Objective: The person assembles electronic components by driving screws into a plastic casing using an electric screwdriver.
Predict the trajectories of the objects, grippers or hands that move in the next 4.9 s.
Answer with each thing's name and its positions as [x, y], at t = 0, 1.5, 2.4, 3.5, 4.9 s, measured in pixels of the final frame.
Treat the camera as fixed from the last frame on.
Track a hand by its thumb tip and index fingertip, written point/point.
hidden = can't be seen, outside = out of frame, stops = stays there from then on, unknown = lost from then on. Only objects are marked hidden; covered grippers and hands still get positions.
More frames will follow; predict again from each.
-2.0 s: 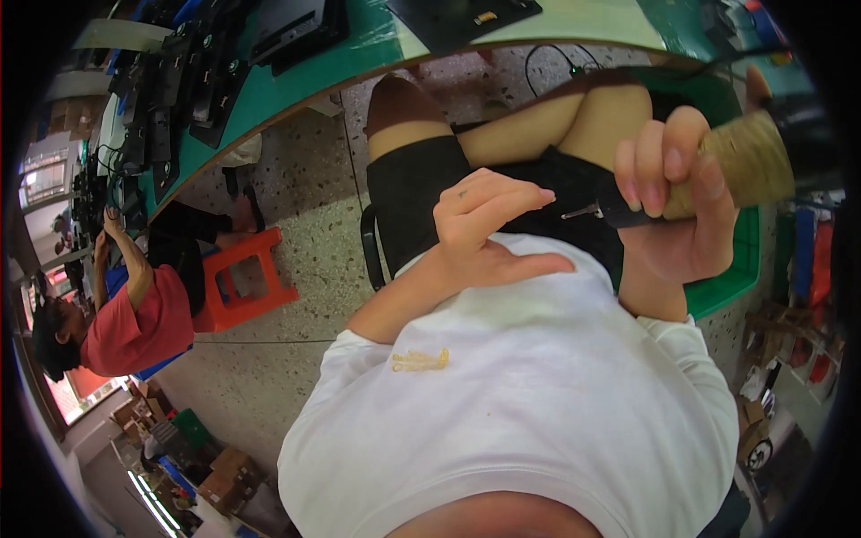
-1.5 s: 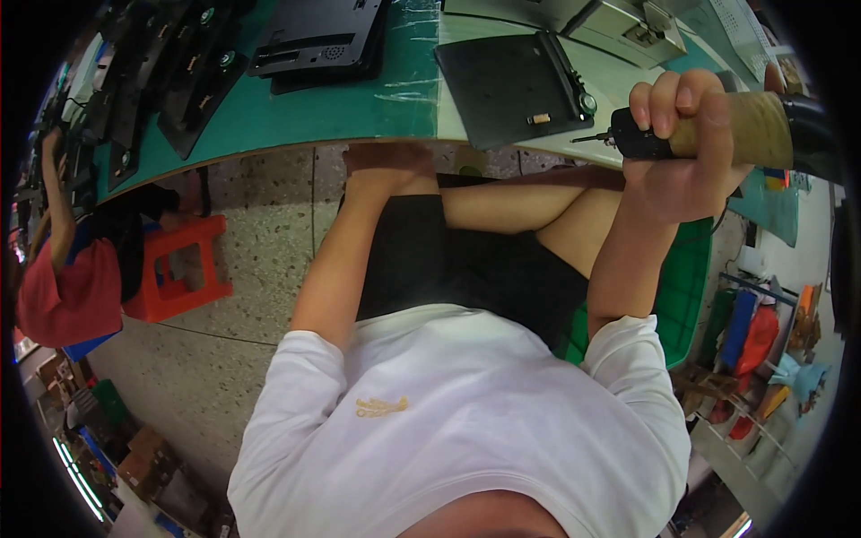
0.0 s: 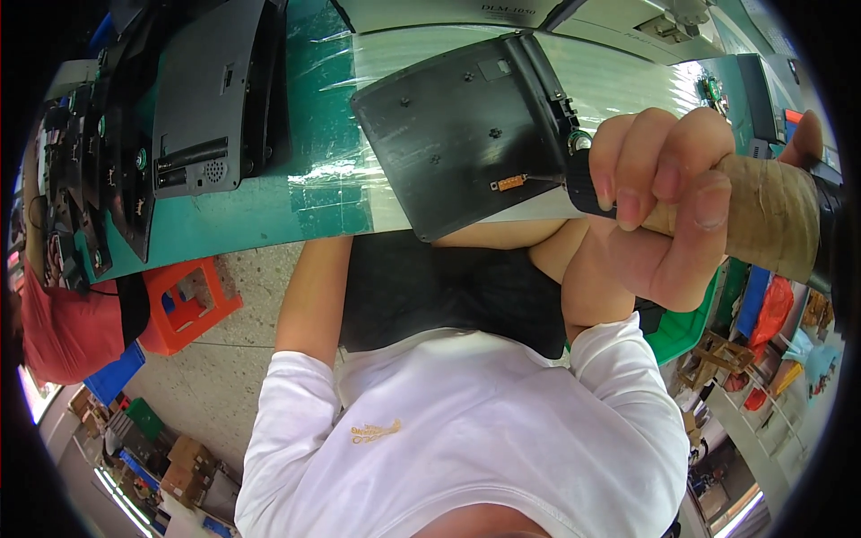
electric screwdriver with tape-wrapped grip: [756, 213] [740, 206] [741, 175] hidden [727, 147]
black plastic casing: [464, 132] [464, 132] [464, 132] [486, 124] [486, 119]
left hand: [412, 166]/[404, 141] [417, 140]/[395, 126] [404, 198]/[380, 189] [470, 214]/[502, 182] [473, 201]/[477, 150]
right hand: [698, 194]/[657, 165] [636, 184]/[644, 138] [664, 139]/[726, 76] unknown

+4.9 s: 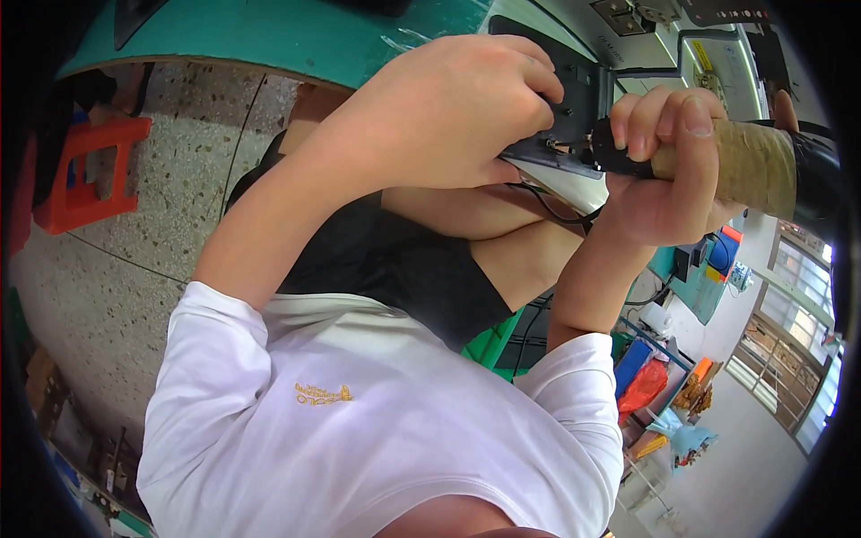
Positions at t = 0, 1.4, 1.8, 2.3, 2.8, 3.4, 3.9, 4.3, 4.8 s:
electric screwdriver with tape-wrapped grip: [747, 164] [815, 235] hidden hidden [785, 184] [764, 163] [756, 168] [772, 142] hidden
left hand: [498, 156]/[533, 117] [513, 165]/[543, 124] [512, 163]/[537, 122] [512, 162]/[532, 123] [551, 203]/[613, 152] [528, 202]/[596, 157] [530, 202]/[594, 162] [533, 199]/[603, 158] [542, 197]/[603, 159]
right hand: [696, 95]/[707, 99] [803, 153]/[820, 172] unknown

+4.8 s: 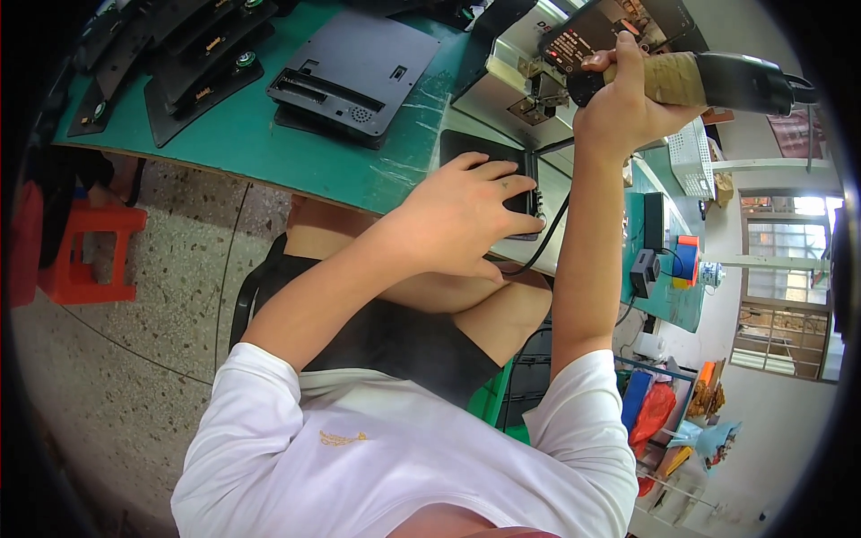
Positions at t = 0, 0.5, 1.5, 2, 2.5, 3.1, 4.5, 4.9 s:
electric screwdriver with tape-wrapped grip: [675, 79] [671, 87] [671, 219] [660, 215] [641, 202] [646, 229] [631, 201] [631, 207]
black plastic casing: [492, 180] [492, 181] [490, 183] [489, 184] [494, 186] [496, 193] [369, 46] [370, 44]
right hand: [619, 38]/[688, 58] [616, 44]/[681, 67] [640, 192]/[685, 179] [621, 190]/[678, 176] [602, 179]/[662, 173] [620, 207]/[651, 223] [607, 190]/[614, 195] [610, 192]/[613, 199]

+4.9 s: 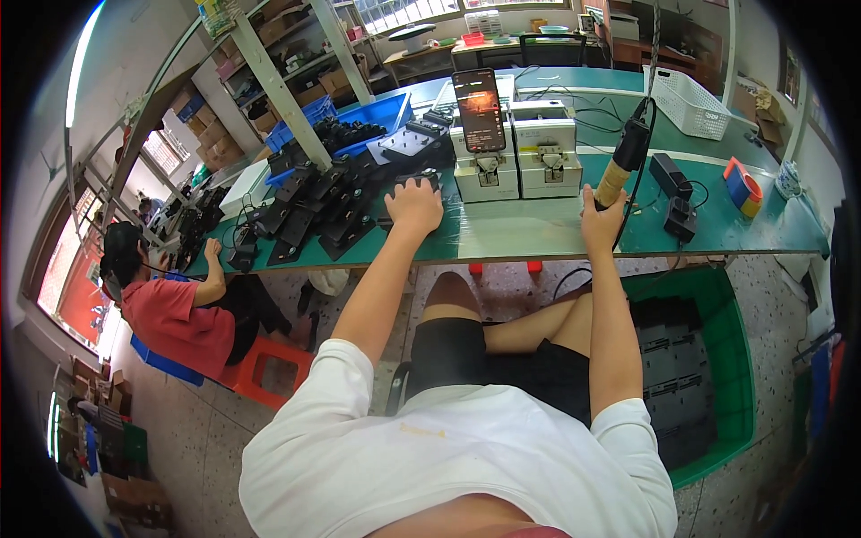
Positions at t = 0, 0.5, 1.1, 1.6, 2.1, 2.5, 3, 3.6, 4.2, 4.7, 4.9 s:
electric screwdriver with tape-wrapped grip: [613, 182] [612, 181] [632, 192] [635, 195] [634, 196] [629, 192] [627, 195] [630, 193] [648, 204] [615, 110] [586, 90]
black plastic casing: [328, 187] [328, 187] [328, 187] [328, 187] [329, 181] [333, 176] [368, 165] [511, 239] [530, 243] stops
left hand: [435, 193]/[423, 190] [478, 220]/[476, 205] [475, 229]/[475, 219] [341, 175]/[327, 161] [346, 185]/[325, 168] [348, 182]/[333, 164] [381, 189]/[374, 150] [509, 271]/[524, 227] [523, 267]/[537, 231] stops
right hand: [586, 185]/[602, 188] [586, 187]/[602, 188] [597, 196]/[617, 191] [601, 199]/[617, 198] [600, 202]/[617, 199] [597, 200]/[612, 197] [595, 200]/[610, 198] [603, 199]/[616, 194] [626, 209]/[637, 205] [593, 120]/[620, 92] [557, 97]/[591, 69]

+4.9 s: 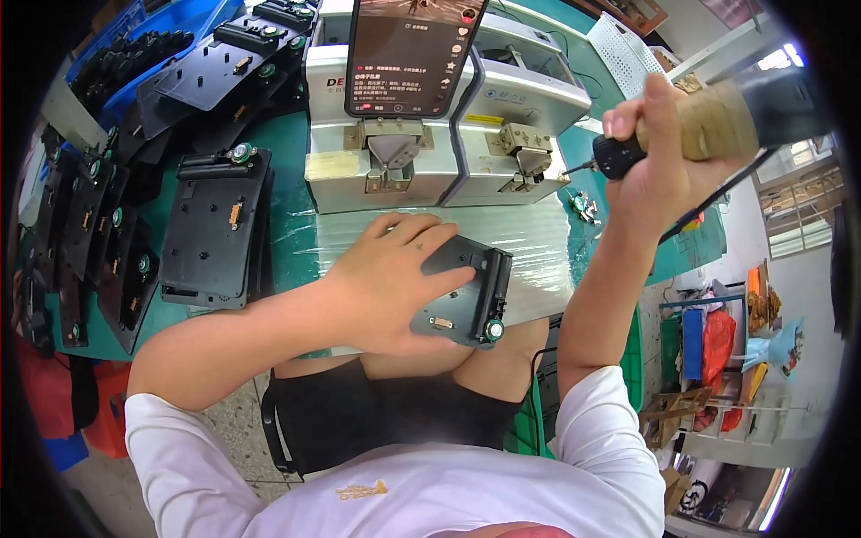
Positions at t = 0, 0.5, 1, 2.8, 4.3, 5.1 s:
electric screwdriver with tape-wrapped grip: [710, 124] [648, 83] [534, 38] [634, 262] [629, 261] [637, 263]
black plastic casing: [455, 286] [456, 284] [459, 282] [462, 269] [465, 257] [470, 255]
left hand: [444, 337]/[465, 271] [449, 332]/[466, 266] [456, 329]/[468, 265] [435, 367]/[483, 318] [475, 369]/[507, 308] [462, 364]/[500, 312]
right hand: [649, 85]/[727, 91] [578, 61]/[666, 49] [433, 36]/outside [640, 269]/[618, 275] [625, 275]/[652, 206] [631, 270]/[661, 216]

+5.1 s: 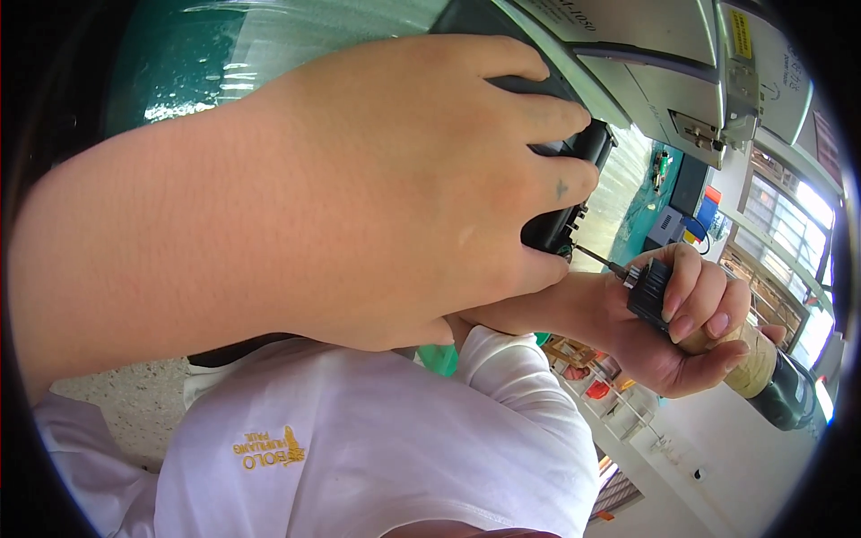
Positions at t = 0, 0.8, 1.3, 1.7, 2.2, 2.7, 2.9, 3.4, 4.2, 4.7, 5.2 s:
electric screwdriver with tape-wrapped grip: [743, 355] [756, 354] hidden hidden [722, 450] [737, 378] [743, 371] [722, 403] [706, 404] [708, 406] [707, 411]
black plastic casing: [541, 148] [531, 159] [524, 149] [523, 147] [531, 127] [533, 151] [535, 152] [517, 104] [468, 7] outside outside
left hand: [455, 321]/[554, 273] [446, 295]/[549, 259] [459, 288]/[563, 249] [462, 291]/[556, 243] [473, 276]/[565, 230] [432, 279]/[549, 246] [393, 283]/[481, 260] [447, 282]/[465, 243] [469, 283]/[446, 239] [509, 260]/[466, 226] [455, 220]/[483, 222]
right hand: [742, 369]/[785, 338] [707, 294]/[749, 282] unknown

